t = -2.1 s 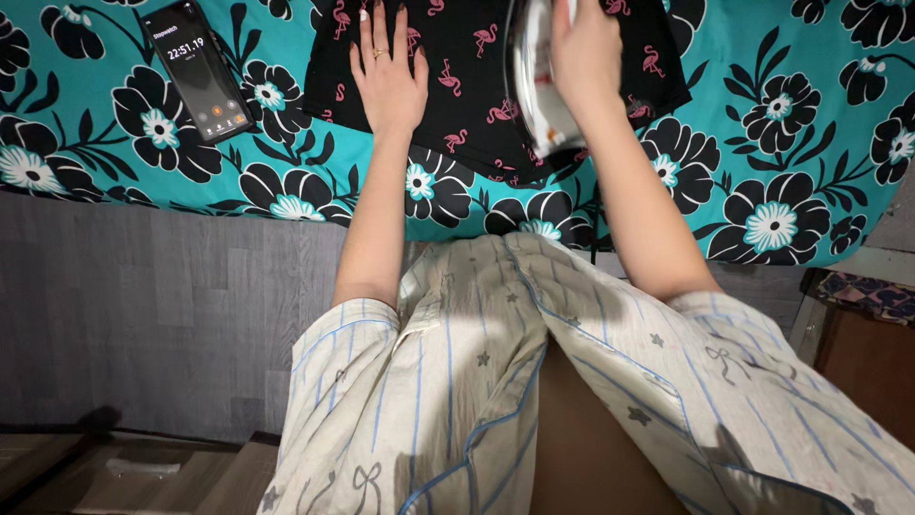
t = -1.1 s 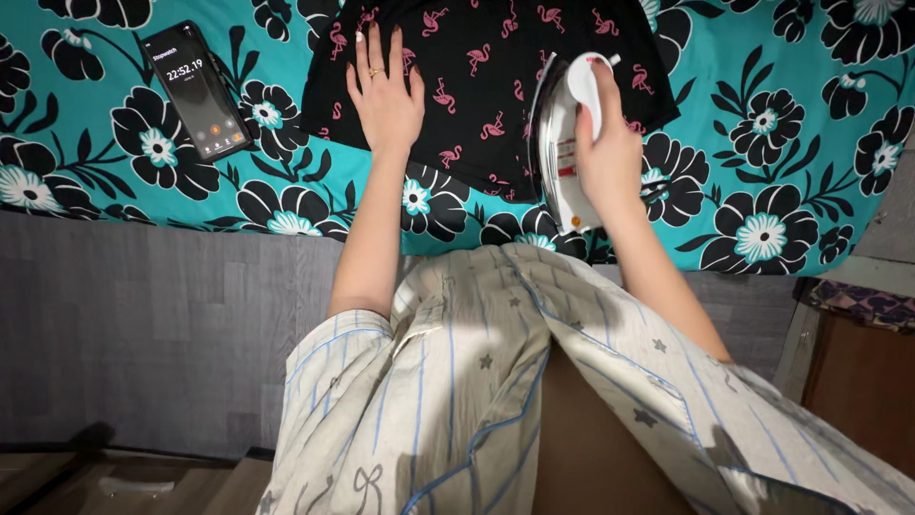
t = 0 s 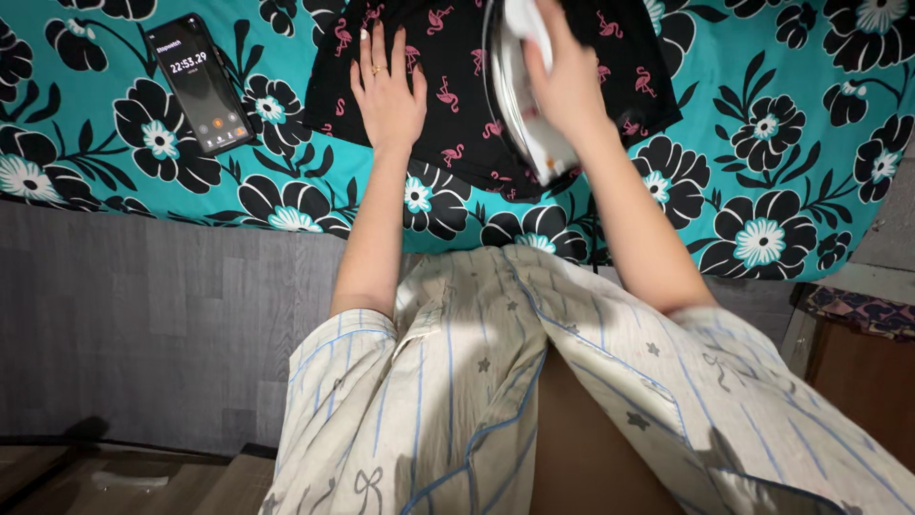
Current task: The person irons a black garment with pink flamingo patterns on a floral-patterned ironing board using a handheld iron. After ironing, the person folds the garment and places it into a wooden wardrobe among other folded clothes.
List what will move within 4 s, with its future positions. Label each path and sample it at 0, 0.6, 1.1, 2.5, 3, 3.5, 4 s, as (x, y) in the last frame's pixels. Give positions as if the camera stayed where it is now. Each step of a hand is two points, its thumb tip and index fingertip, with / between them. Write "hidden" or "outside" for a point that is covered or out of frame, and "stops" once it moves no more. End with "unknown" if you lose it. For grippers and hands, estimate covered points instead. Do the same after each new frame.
white clothes iron: (529, 86) (510, 61) (559, 105) (641, 104) (662, 140) (668, 108) (676, 108)
left hand: (415, 69)/(398, 29) (413, 66)/(397, 27) (413, 69)/(396, 29) (517, 77)/(502, 25) stops
right hand: (528, 43)/outside outside (568, 74)/(589, 26) (658, 71)/(687, 35) (687, 107)/(725, 68) (714, 52)/(731, 44) (726, 52)/(752, 37)

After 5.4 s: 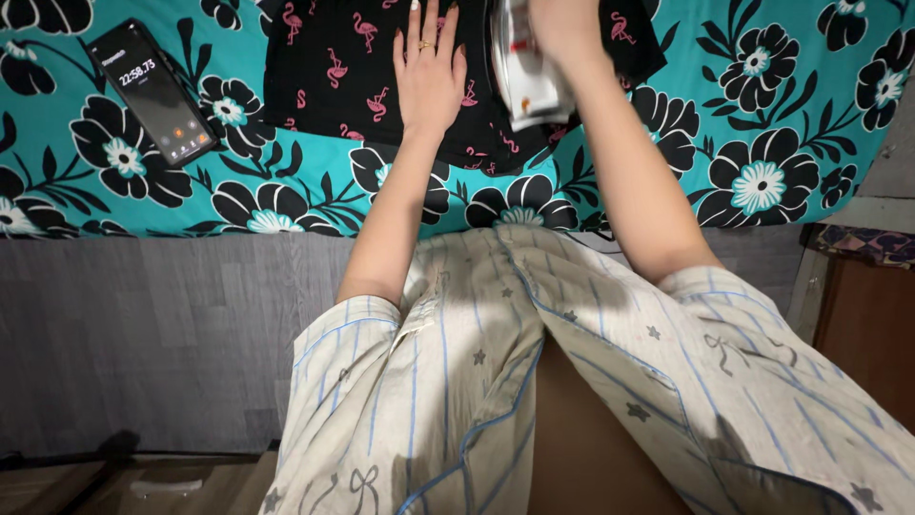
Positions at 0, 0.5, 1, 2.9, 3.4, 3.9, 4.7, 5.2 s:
white clothes iron: hidden (534, 106) hidden (290, 139) (275, 125) (264, 131) (324, 90) (363, 65)
left hand: (459, 49)/(451, 5) (456, 57)/(449, 12) (474, 161)/(472, 139) (265, 104)/(266, 117) (231, 130)/(234, 128) (229, 130)/(234, 130) (300, 101)/(265, 81) (296, 99)/(279, 84)

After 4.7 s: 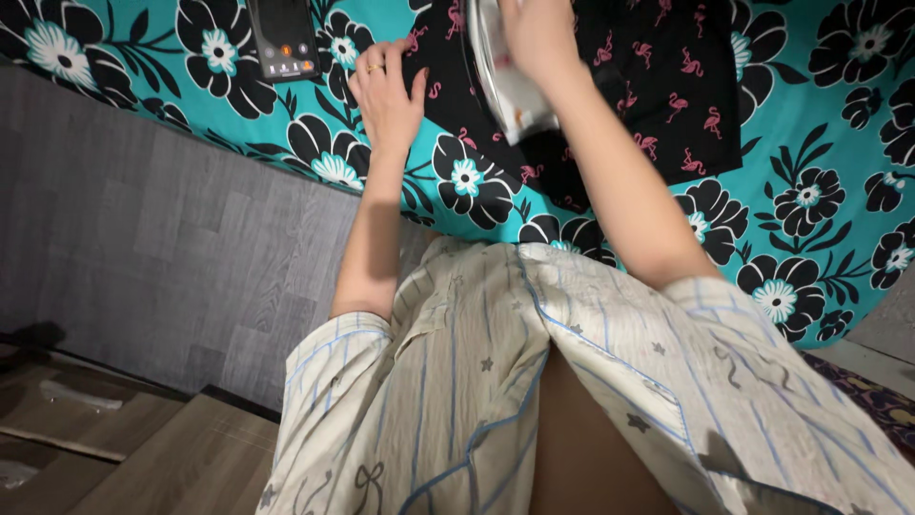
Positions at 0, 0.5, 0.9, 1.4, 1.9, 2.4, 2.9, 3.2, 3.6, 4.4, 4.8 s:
white clothes iron: (502, 75) (546, 66) (618, 134) (653, 65) (719, 164) (884, 135) (894, 131) stops
black flamingo-print shorts: (586, 79) (586, 79) (586, 79) (586, 79) (586, 79) (586, 79) (591, 69) (622, 97) (602, 134) (692, 162) (628, 177)
left hand: (425, 71)/(405, 41) (423, 68)/(415, 49) (471, 54)/(462, 21) (523, 53)/outside (524, 55)/(511, 1) (527, 54)/outside outside (574, 61)/(600, 50) (554, 78)/(571, 29) (514, 59)/(498, 23) (533, 42)/outside

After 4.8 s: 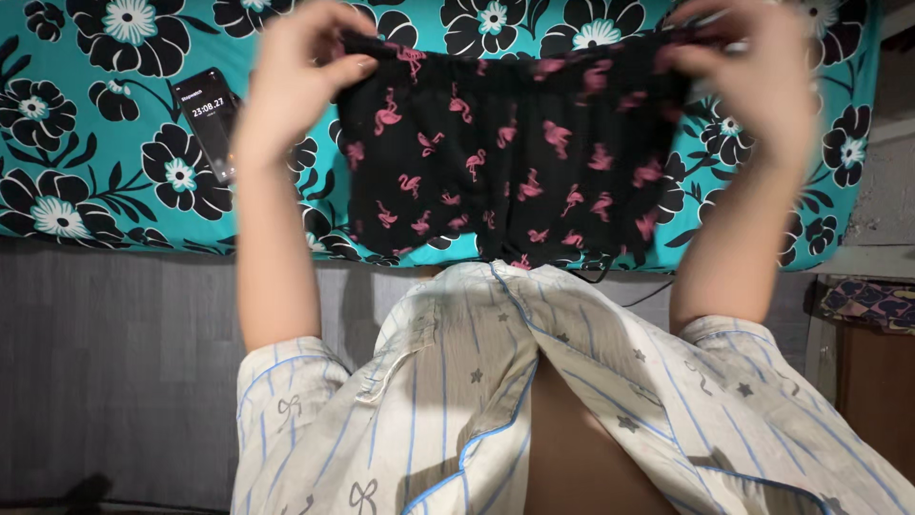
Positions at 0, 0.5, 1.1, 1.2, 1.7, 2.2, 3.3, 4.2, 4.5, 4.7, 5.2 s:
white clothes iron: (713, 37) (713, 37) (713, 37) (713, 37) (713, 37) (713, 37) (702, 55) (482, 80) (492, 126) (481, 73) (499, 112)
black flamingo-print shorts: (508, 150) (478, 78) (474, 81) (473, 88) (482, 95) (485, 94) (459, 66) stops
left hand: (372, 70)/(364, 36) outside (397, 173)/(396, 147) (389, 159)/(395, 148) (420, 164)/(426, 152) (461, 170)/(471, 157) (443, 130)/(432, 122) (426, 102)/(409, 67) stops
right hand: (675, 72)/(682, 45) outside (607, 121)/(632, 134) (598, 121)/(615, 133) (608, 129)/(619, 144) (534, 151)/(553, 165) (697, 70)/(776, 53) (473, 49)/outside (494, 114)/(506, 62) (481, 29)/outside (499, 87)/(513, 39)

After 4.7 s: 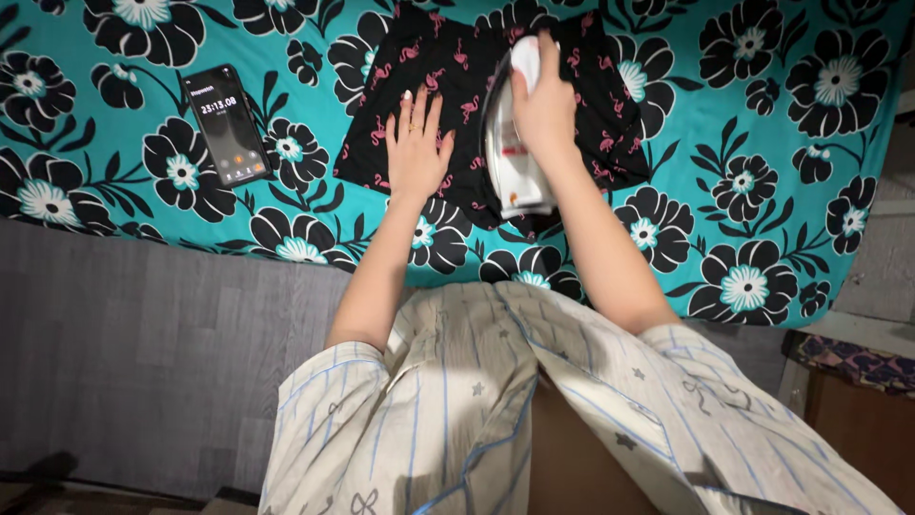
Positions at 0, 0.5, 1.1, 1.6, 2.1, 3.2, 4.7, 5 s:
white clothes iron: (518, 129) (535, 182) (516, 221) (508, 210) (470, 162) (401, 182) (539, 147) (562, 188)
black flamingo-print shorts: (483, 112) (483, 112) (483, 112) (481, 131) (486, 148) (496, 128) stops
left hand: (451, 135)/(437, 96) (450, 136)/(436, 97) (419, 127)/(405, 95) (336, 125)/(318, 128) (340, 132)/(325, 141) (320, 149)/(306, 151) (470, 153)/(463, 113) (470, 154)/(463, 115)
right hand: (517, 70)/(547, 24) (529, 134)/(550, 90) (502, 190)/(505, 145) (500, 177)/(502, 132) (461, 154)/(453, 115) (378, 161)/(353, 119) (550, 88)/(559, 76) (568, 142)/(585, 101)

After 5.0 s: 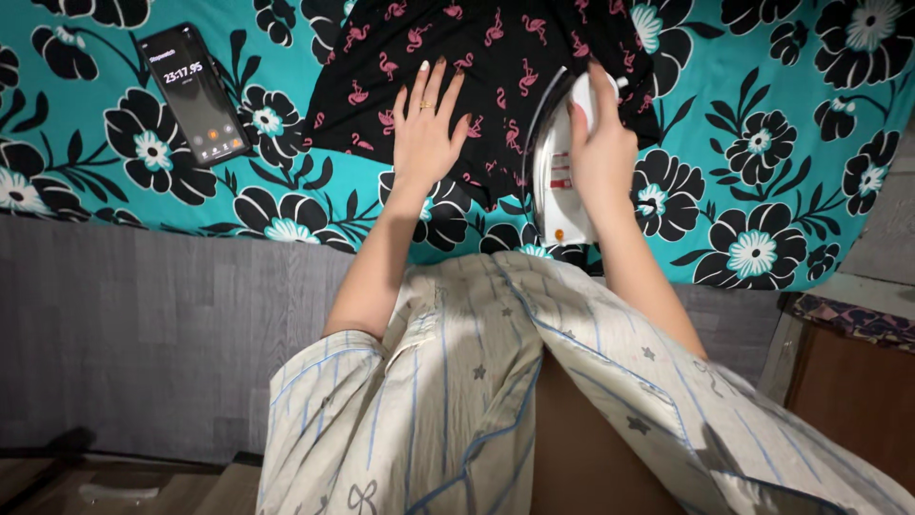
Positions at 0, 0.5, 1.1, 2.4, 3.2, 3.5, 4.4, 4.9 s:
white clothes iron: (569, 157) (587, 126) (606, 101) (604, 68) (632, 161) (596, 113) (578, 128) (416, 98)
left hand: (467, 117)/(458, 72) (467, 116)/(459, 70) (494, 87)/(490, 37) (495, 83)/(491, 34) (487, 87)/(483, 44) (487, 87)/(484, 43) (457, 174)/(450, 165) (310, 104)/(297, 116)
right hand: (576, 103)/(596, 55) (599, 71)/(620, 29) (623, 47)/(647, 1) outside (636, 132)/(655, 89) (586, 74)/(599, 21) (559, 82)/(595, 22) (373, 66)/(362, 18)

